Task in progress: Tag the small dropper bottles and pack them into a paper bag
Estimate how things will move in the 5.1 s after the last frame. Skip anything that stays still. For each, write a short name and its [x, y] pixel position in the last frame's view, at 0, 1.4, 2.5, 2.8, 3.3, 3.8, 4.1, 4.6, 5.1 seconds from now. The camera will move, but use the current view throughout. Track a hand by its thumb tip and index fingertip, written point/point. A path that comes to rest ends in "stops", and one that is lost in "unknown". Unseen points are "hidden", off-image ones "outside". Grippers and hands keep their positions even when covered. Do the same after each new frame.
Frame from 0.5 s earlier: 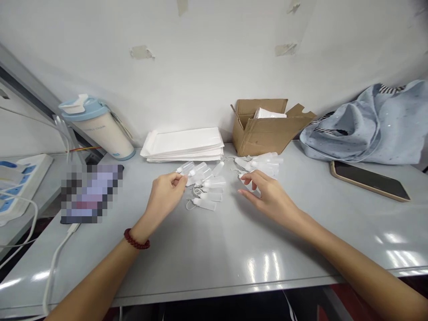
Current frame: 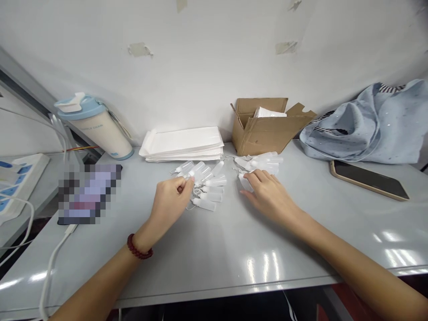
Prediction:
small translucent dropper bottle: [248, 185] [241, 185] [238, 190] [239, 191] [238, 191] [239, 197] [237, 200] [236, 202] [238, 195]
left hand: [192, 180]/[176, 195] [213, 194]/[214, 206] [213, 193]/[214, 208] [213, 193]/[214, 207] [214, 194]/[214, 208] [218, 202]/[215, 216] [218, 202]/[216, 217] [220, 203]/[217, 218] [216, 194]/[218, 209]
right hand: [245, 190]/[245, 181] [250, 189]/[242, 181] [246, 193]/[239, 187] [246, 193]/[239, 187] [245, 195]/[238, 188] [242, 200]/[235, 194] [240, 204]/[233, 196] [238, 208]/[231, 198] [241, 201]/[234, 191]

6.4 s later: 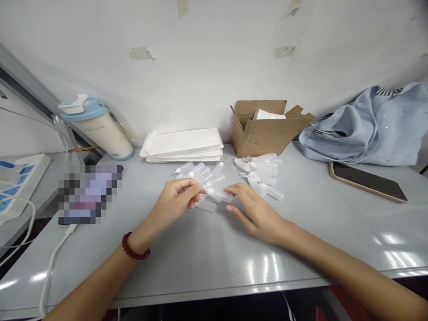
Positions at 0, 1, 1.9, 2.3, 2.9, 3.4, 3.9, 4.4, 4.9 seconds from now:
small translucent dropper bottle: [219, 194] [202, 174] stops
small translucent dropper bottle: [264, 179] [257, 180] [236, 176] [239, 181] [235, 188] [235, 189] [233, 192] [232, 193] [232, 196]
left hand: [202, 186]/[199, 200] [192, 177]/[189, 193] [202, 183]/[202, 193] [210, 193]/[215, 191] [211, 192]/[212, 205] [210, 193]/[213, 205] [211, 194]/[213, 207] [210, 194]/[213, 206] [213, 197]/[214, 210]
right hand: [229, 207]/[222, 194] [233, 181]/[225, 177] [243, 181]/[239, 176] [247, 189]/[247, 181] [241, 196]/[242, 188] [242, 197]/[242, 190] [240, 198]/[238, 192] [240, 200]/[229, 190] [241, 202]/[228, 193]

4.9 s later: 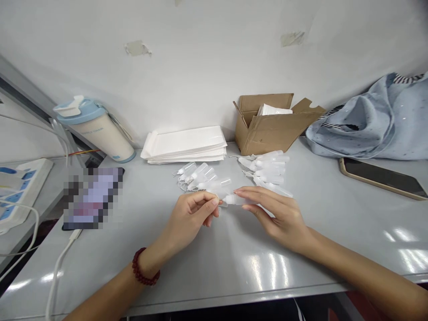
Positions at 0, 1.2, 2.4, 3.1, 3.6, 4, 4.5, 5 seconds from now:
small translucent dropper bottle: [239, 200] [240, 196] [240, 197] [239, 200] [213, 175] stops
left hand: [219, 200]/[220, 213] [218, 200]/[219, 212] [217, 197]/[217, 211] [218, 200]/[218, 215] [197, 178]/[199, 188] [193, 176]/[190, 170] [200, 181]/[198, 173] [200, 182]/[199, 174]
right hand: [248, 205]/[235, 196] [245, 197]/[238, 195] [245, 200]/[237, 196] [243, 202]/[235, 200] [254, 184]/[250, 180] [264, 170]/[261, 172] [260, 183]/[270, 186] [258, 191]/[265, 192]

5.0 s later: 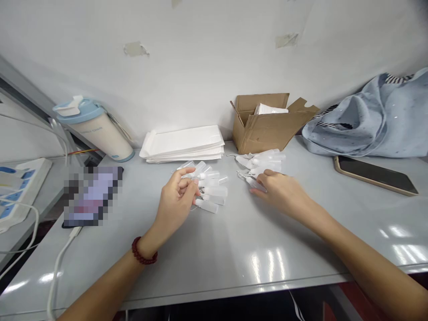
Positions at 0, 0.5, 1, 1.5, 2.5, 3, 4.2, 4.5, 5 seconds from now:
small translucent dropper bottle: [259, 184] [252, 180] [248, 187] [243, 195] [240, 197] [238, 200] stops
left hand: [198, 179]/[197, 172] [201, 182]/[201, 177] [213, 194]/[217, 191] [218, 195]/[221, 205] [218, 195]/[220, 206] [218, 197]/[216, 210] stops
right hand: [255, 188]/[262, 189] [250, 182]/[252, 190] [246, 186]/[245, 196] [242, 192]/[239, 203] [239, 196]/[235, 205] [235, 199]/[233, 208] [234, 199]/[231, 208] [234, 202]/[231, 207] [235, 203]/[231, 205]

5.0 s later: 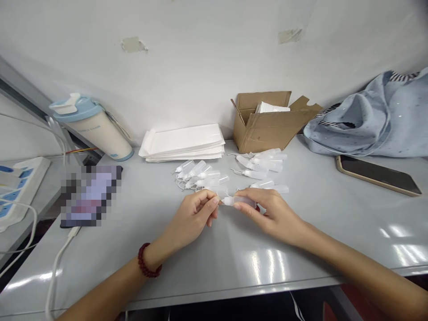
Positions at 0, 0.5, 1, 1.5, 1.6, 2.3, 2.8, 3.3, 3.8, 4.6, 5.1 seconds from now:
small translucent dropper bottle: [239, 202] [223, 179] [202, 167] stops
small translucent dropper bottle: [278, 189] [278, 189] [278, 189] [276, 188] [275, 188] [256, 193] [253, 195] [251, 202] [252, 203] [251, 207] [246, 209]
left hand: [219, 198]/[217, 213] [204, 184]/[204, 192] [192, 174]/[191, 178] [194, 178]/[191, 171] [195, 179]/[192, 172] [216, 201]/[222, 187] [221, 207]/[226, 207] [226, 207]/[230, 212] [226, 207]/[230, 212] [226, 212]/[230, 219] [225, 213]/[231, 222]
right hand: [236, 204]/[232, 205] [245, 191]/[242, 187] [261, 183]/[265, 184] [272, 191]/[272, 186] [272, 192]/[273, 188] [250, 194]/[244, 197] [248, 190]/[250, 205] [244, 194]/[249, 211] [244, 194]/[252, 214] [242, 199]/[253, 217] [238, 201]/[251, 219]

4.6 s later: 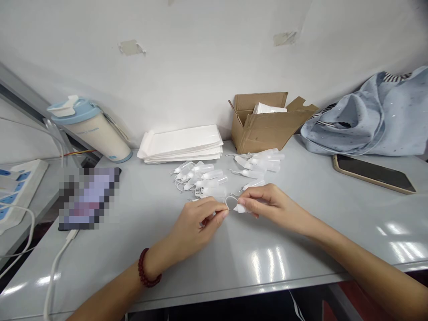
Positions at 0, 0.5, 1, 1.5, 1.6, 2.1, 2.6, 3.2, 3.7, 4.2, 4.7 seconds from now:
small translucent dropper bottle: [248, 207] [243, 209] [242, 209] [242, 210] [240, 211] [241, 213] [216, 177] stops
small translucent dropper bottle: [254, 185] [254, 185] [254, 185] [254, 185] [254, 185] [254, 185] [254, 187] [253, 189] [255, 191] [252, 200] [252, 198]
left hand: [225, 212]/[228, 220] [224, 213]/[229, 222] [224, 213]/[229, 218] [224, 213]/[225, 223] [223, 214]/[224, 226] [224, 215]/[226, 224] [201, 185]/[202, 189] [195, 181]/[193, 192] [214, 202]/[217, 194] [218, 204]/[218, 200] [215, 202]/[218, 201]
right hand: [240, 199]/[251, 216] [236, 201]/[250, 219] [235, 200]/[249, 217] [233, 201]/[246, 218] [232, 201]/[247, 219] [232, 202]/[249, 220] [246, 186]/[244, 182] [259, 190]/[246, 190] [253, 196]/[244, 192] [251, 205]/[240, 203] [250, 200]/[240, 200]

